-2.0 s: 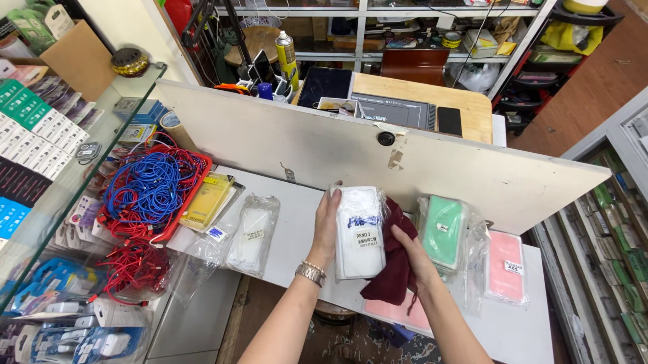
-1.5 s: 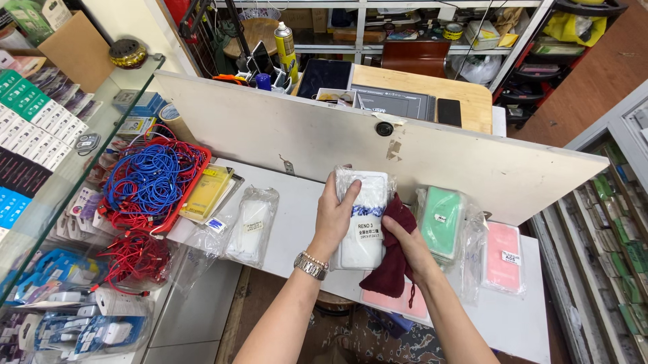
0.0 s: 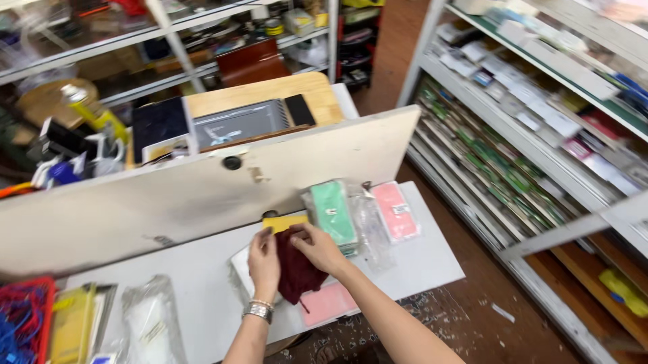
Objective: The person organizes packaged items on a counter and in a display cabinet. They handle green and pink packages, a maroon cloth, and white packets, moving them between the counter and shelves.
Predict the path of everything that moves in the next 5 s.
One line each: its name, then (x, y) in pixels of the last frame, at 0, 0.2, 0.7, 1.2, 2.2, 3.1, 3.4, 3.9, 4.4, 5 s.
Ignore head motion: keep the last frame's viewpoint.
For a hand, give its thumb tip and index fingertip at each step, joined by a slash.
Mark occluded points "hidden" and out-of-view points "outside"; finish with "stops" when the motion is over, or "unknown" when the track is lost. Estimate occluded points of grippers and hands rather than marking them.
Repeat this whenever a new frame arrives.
maroon cloth: (297, 267) (287, 258) (287, 258) hidden hidden hidden hidden hidden hidden hidden
left hand: (272, 237)/(270, 231) (349, 220)/(351, 216) (519, 226)/(522, 227) (595, 228)/(595, 231) (527, 216)/(526, 216) (544, 206)/(545, 209) (538, 211)/(539, 212) (541, 212)/(541, 214) (543, 213)/(542, 213) (548, 213)/(546, 214)
right hand: (296, 240)/(295, 229) (370, 214)/(366, 204) (544, 237)/(536, 230) (614, 244)/(605, 240) (532, 227)/(543, 223) (531, 231)/(544, 226) (530, 232)/(545, 226) (528, 234)/(543, 227) stops

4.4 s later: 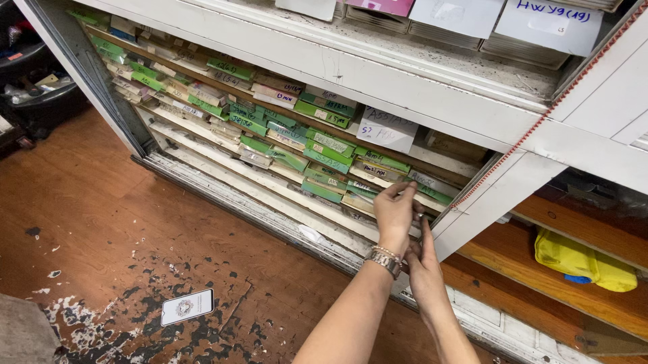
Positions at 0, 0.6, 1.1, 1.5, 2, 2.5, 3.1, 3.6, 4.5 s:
left hand: (415, 187)/(413, 187) (422, 182)/(420, 185) (390, 182)/(390, 181) (377, 173)/(381, 178) (377, 173)/(377, 175) (415, 183)/(414, 185) (413, 190)/(409, 188) (377, 176)/(378, 177) (369, 174)/(371, 179)
right hand: (412, 249)/(427, 217) (410, 248)/(426, 221) (409, 248)/(426, 220) (407, 245)/(424, 220) (406, 244)/(424, 218) (405, 245)/(421, 219) (405, 248)/(420, 219) (400, 245)/(419, 220) (400, 241)/(417, 224)

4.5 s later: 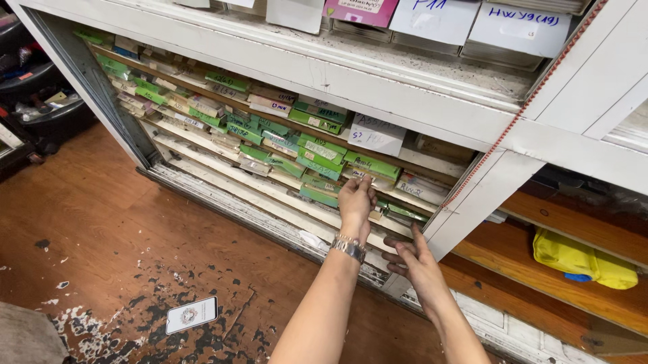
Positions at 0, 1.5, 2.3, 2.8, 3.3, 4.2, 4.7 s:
stack of flat packets with yellow label: (368, 176) (369, 195) (365, 185) (372, 181) (375, 174) hidden hidden
left hand: (368, 179)/(370, 184) (360, 208)/(360, 209) (390, 234)/(365, 193) (395, 225)/(371, 183) (390, 224)/(362, 184) (239, 113)/(308, 116) unknown
right hand: (400, 244)/(417, 226) (405, 245)/(422, 227) (404, 248)/(415, 225) (406, 249)/(415, 232) (403, 250)/(412, 232) (489, 118)/(448, 85) unknown

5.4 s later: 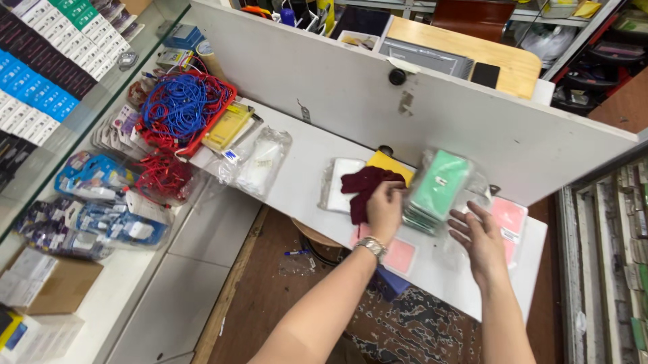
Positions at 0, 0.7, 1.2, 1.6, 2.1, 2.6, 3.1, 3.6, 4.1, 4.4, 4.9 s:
white phone case packet with blue writing: (342, 185) (349, 189) (327, 153) (322, 136) (334, 148) (351, 147) (337, 177) (339, 175) (340, 175) (341, 176) (334, 150)
maroon cloth: (366, 189) (376, 187) (377, 186) (382, 184) (373, 146) (388, 164) (400, 167) (397, 149) (377, 165) (364, 175) (364, 175)
left hand: (396, 190)/(400, 184) (348, 190)/(339, 190) (310, 148)/(317, 152) (307, 140)/(309, 139) (336, 160)/(333, 154) (341, 156)/(315, 142) (321, 154)/(345, 156) (311, 143)/(346, 144) (315, 140)/(348, 142) (321, 144)/(347, 148) (319, 117)/(341, 129)
right hand: (470, 216)/(468, 204) (358, 205)/(381, 181) (366, 209)/(377, 191) (377, 189)/(388, 175) (364, 153)/(389, 139) (366, 172)/(385, 155) (395, 154)/(404, 148) (399, 135)/(412, 128) (386, 156)/(372, 158) (374, 164)/(360, 161) (366, 151)/(359, 146)

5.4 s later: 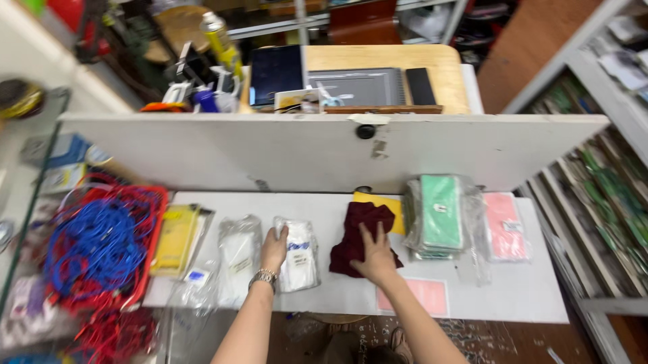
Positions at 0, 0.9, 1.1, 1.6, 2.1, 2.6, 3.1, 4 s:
maroon cloth: (362, 238) (382, 232) (368, 238) (368, 238) hidden hidden hidden hidden
left hand: (288, 226)/(273, 225) (370, 211)/(357, 201) (445, 230)/(431, 213) outside/(647, 306) outside (636, 270)/(632, 269) (604, 263)/(602, 261) (634, 256)/(633, 251)
right hand: (354, 265)/(362, 227) (383, 229)/(395, 210) (463, 239)/(455, 227) outside outside outside (627, 286)/(624, 280) (645, 280)/outside

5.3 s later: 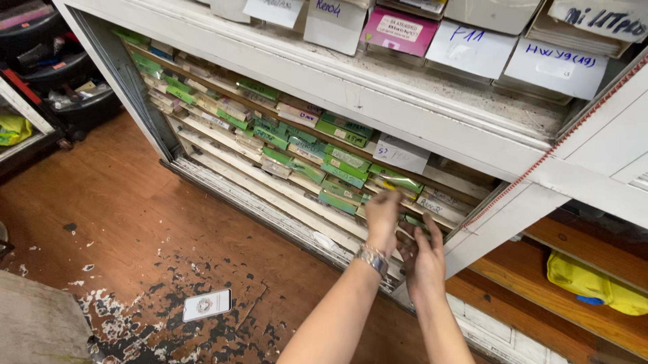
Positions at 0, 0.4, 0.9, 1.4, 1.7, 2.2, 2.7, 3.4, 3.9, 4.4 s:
left hand: (399, 192)/(401, 193) (424, 198)/(422, 199) (421, 190)/(420, 191) (409, 203)/(408, 205) (409, 209)/(404, 209) (390, 203)/(387, 202) (374, 185)/(373, 187) (372, 183)/(377, 184) (372, 180)/(369, 184) (374, 192)/(372, 194)
right hand: (417, 230)/(422, 216) (425, 239)/(429, 227) (428, 242)/(423, 229) (422, 249)/(420, 230) (411, 256)/(435, 220) (409, 237)/(450, 207) (394, 219)/(402, 193) (397, 213)/(398, 191) (401, 216)/(400, 191) (408, 214)/(409, 190)

